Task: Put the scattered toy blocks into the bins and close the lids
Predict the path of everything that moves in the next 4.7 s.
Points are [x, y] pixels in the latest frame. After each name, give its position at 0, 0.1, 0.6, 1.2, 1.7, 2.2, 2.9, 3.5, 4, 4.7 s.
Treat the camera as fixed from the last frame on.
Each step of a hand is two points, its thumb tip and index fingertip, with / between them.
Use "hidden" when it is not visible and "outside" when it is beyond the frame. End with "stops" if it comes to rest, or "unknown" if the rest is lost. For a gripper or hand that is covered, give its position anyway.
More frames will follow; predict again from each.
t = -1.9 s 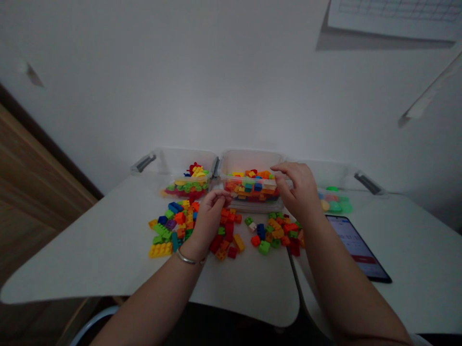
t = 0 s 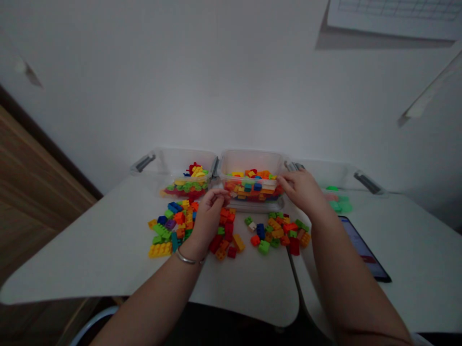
small green block: [248, 221] [248, 221] [248, 221] [248, 220] [248, 219] [249, 198] [280, 177] [276, 182] hidden hidden
right hand: [278, 178]/[277, 186] [275, 179]/[276, 186] [277, 176]/[271, 176] [244, 222]/[245, 218] [250, 218]/[249, 217] [248, 202]/[247, 195] [283, 174]/[280, 175] [277, 177]/[276, 182] [265, 203]/[256, 205] [260, 221]/[255, 222]

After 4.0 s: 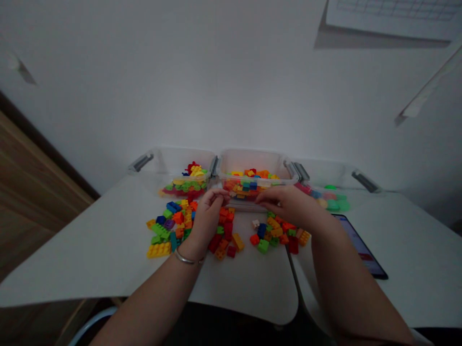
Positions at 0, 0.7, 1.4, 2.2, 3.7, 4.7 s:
small white block: [256, 223] [255, 221] [261, 174] hidden hidden hidden
blue toy block: [262, 230] [262, 230] [262, 230] [262, 230] [251, 226] [248, 189]
right hand: [263, 202]/[254, 205] [259, 220]/[254, 221] [269, 178]/[262, 174] [280, 174]/[281, 180] [256, 221]/[250, 224] [258, 190]/[249, 189]

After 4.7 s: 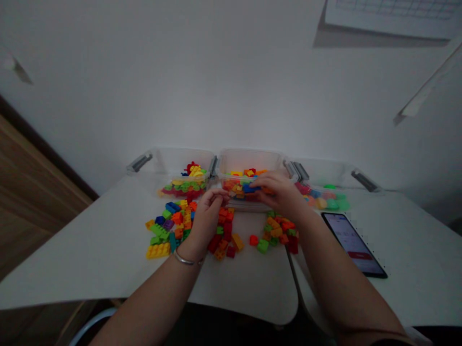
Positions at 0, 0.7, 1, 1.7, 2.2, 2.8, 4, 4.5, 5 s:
blue toy block: [248, 188] [281, 180] [281, 181] [280, 182] [280, 182] [280, 182] hidden hidden hidden
small red-orange block: [253, 240] [253, 240] [253, 240] [253, 240] [249, 230] [245, 217] hidden hidden hidden
right hand: [258, 190]/[249, 189] [283, 176]/[272, 172] [274, 179]/[268, 174] [255, 231]/[247, 225] [255, 235]/[247, 230] [249, 216]/[239, 216] [272, 177]/[270, 173] [242, 230]/[239, 230] [243, 229]/[238, 231]

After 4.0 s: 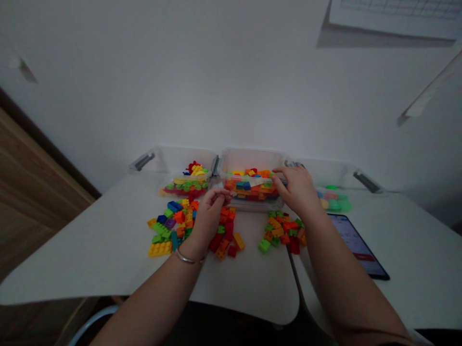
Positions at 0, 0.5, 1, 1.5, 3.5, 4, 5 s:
long yellow block: [240, 241] [240, 241] [238, 236] [248, 207] hidden hidden hidden
red toy block: [230, 227] [230, 227] [230, 227] [230, 227] hidden [230, 225] [275, 172]
right hand: [274, 177]/[272, 173] [243, 230]/[241, 229] [244, 229]/[240, 231] [257, 205]/[252, 207] [231, 230]/[226, 234] [236, 226]/[232, 229] [274, 177]/[274, 170]

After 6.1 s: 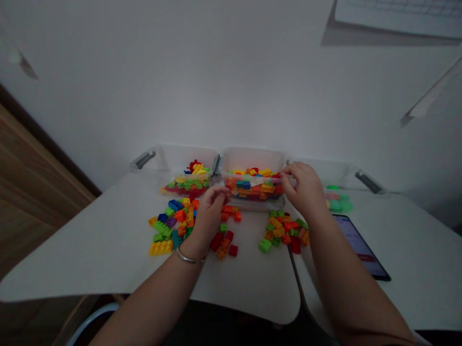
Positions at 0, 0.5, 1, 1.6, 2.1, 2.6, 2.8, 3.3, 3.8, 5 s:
bright orange block: [238, 216] [238, 216] [238, 216] [239, 220] [239, 227] [255, 197] [287, 173] hidden hidden hidden
large pile of colorful blocks: [188, 223] [188, 223] [188, 223] [188, 223] [188, 223] [188, 223] [188, 223] [188, 223] [188, 223] [197, 227]
left hand: [226, 193]/[226, 193] [226, 194]/[228, 193] [226, 194]/[228, 192] [227, 194]/[229, 194] [227, 195]/[229, 193] [226, 194]/[228, 193] [226, 195]/[228, 193] [226, 195]/[229, 194] [228, 197]/[231, 196] [186, 218]/[178, 204]
right hand: [281, 175]/[279, 177] [268, 186]/[266, 174] [243, 215]/[239, 214] [242, 218]/[236, 218] [241, 222]/[237, 226] [251, 200]/[248, 196] [279, 175]/[280, 176] [273, 178]/[270, 182] [288, 195]/[284, 187] [275, 231]/[281, 214]

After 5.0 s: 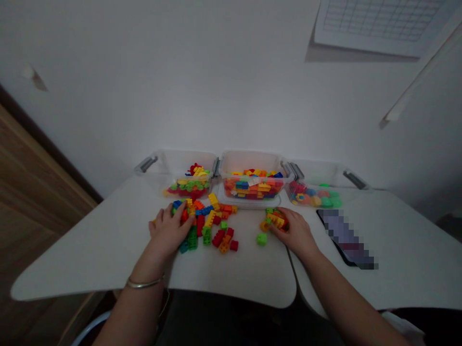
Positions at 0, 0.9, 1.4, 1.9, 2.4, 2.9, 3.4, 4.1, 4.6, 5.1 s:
long orange block: [229, 208] [229, 208] [229, 208] [229, 208] [229, 208] [229, 208] hidden hidden [274, 186] [265, 171]
large pile of colorful blocks: [201, 224] [216, 226] [208, 220] [208, 220] [208, 219] [208, 219] [208, 215] [210, 213] stops
small pile of colorful blocks: [274, 223] [270, 228] [271, 227] [267, 227] [263, 227] [261, 227] [261, 230] [255, 228] [258, 225] [258, 225]
left hand: [191, 216]/[183, 204] [209, 210]/[206, 200] [242, 256]/[246, 224] [245, 248]/[246, 221] [250, 249]/[249, 219] [249, 246]/[248, 220] [264, 232]/[263, 208] [252, 220]/[254, 211] [252, 224]/[253, 217] [253, 218]/[254, 214]
right hand: [271, 225]/[277, 210] [274, 211]/[275, 201] [288, 209]/[284, 203] [268, 224]/[272, 209] [268, 217]/[267, 208] [270, 209]/[269, 204] [268, 218]/[269, 202] [260, 219]/[258, 214] [278, 191]/[283, 191] [270, 171]/[265, 169]

